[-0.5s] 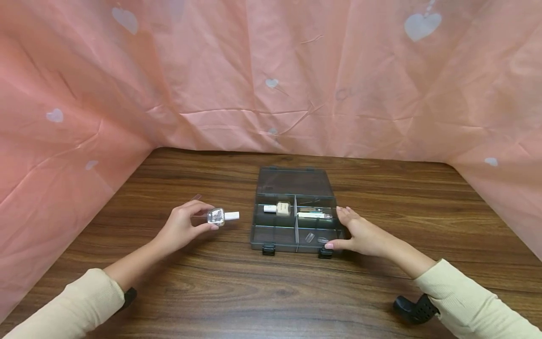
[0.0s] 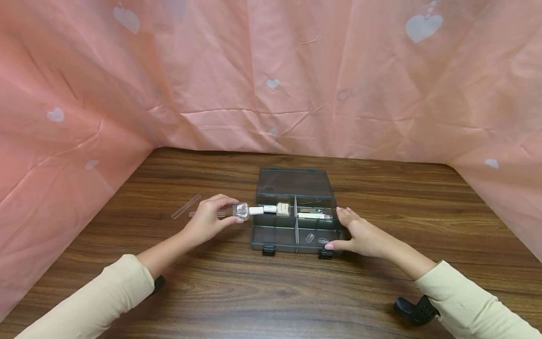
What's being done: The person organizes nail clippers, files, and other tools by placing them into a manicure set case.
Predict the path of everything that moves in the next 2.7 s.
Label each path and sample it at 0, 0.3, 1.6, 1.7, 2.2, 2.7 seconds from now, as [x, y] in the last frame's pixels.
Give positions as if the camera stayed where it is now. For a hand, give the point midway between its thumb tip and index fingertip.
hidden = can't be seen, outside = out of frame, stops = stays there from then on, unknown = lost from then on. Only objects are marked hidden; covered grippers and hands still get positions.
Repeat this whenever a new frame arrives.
clear nail polish bottle with white cap: [247, 211] [261, 207] [274, 213] stops
left hand: [245, 213] [260, 208] [272, 214] [270, 214] [270, 213] [270, 195]

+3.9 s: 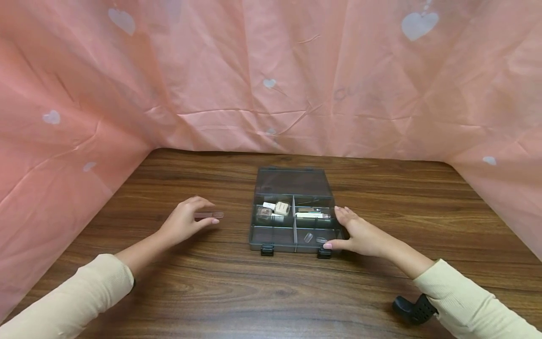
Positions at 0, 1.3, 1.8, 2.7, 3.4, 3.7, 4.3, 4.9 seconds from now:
clear glass nail file: [207, 215] [206, 217] [206, 218] [209, 214] [219, 208] [226, 206] [240, 211] [260, 224]
left hand: [221, 214] [200, 222] [196, 222] [200, 217] [209, 213] [215, 209] [229, 215] [249, 225]

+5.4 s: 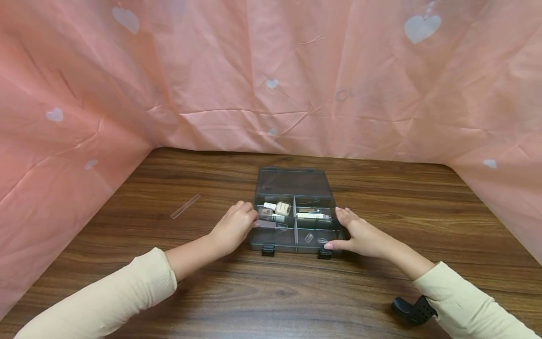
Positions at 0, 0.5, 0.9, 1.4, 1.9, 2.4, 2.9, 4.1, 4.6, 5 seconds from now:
left hand: [263, 225] [266, 229] [265, 229] [262, 218] [228, 206] [203, 196] [187, 197] [179, 213] [178, 208] [180, 207]

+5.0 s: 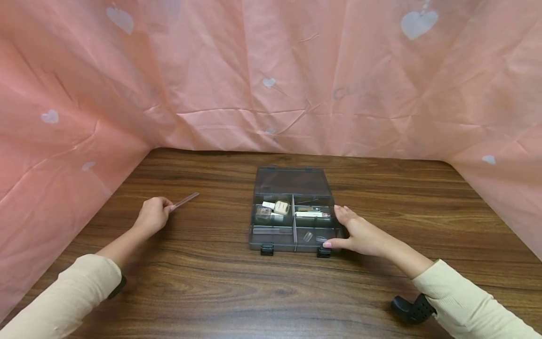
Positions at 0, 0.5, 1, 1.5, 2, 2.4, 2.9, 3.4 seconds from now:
clear glass nail file: [184, 202] [198, 203] [220, 211] [239, 218] [262, 227] [275, 232] [275, 236] [274, 237]
left hand: [178, 207] [190, 210] [211, 217] [230, 223] [252, 229] [267, 232] [268, 238] [266, 239]

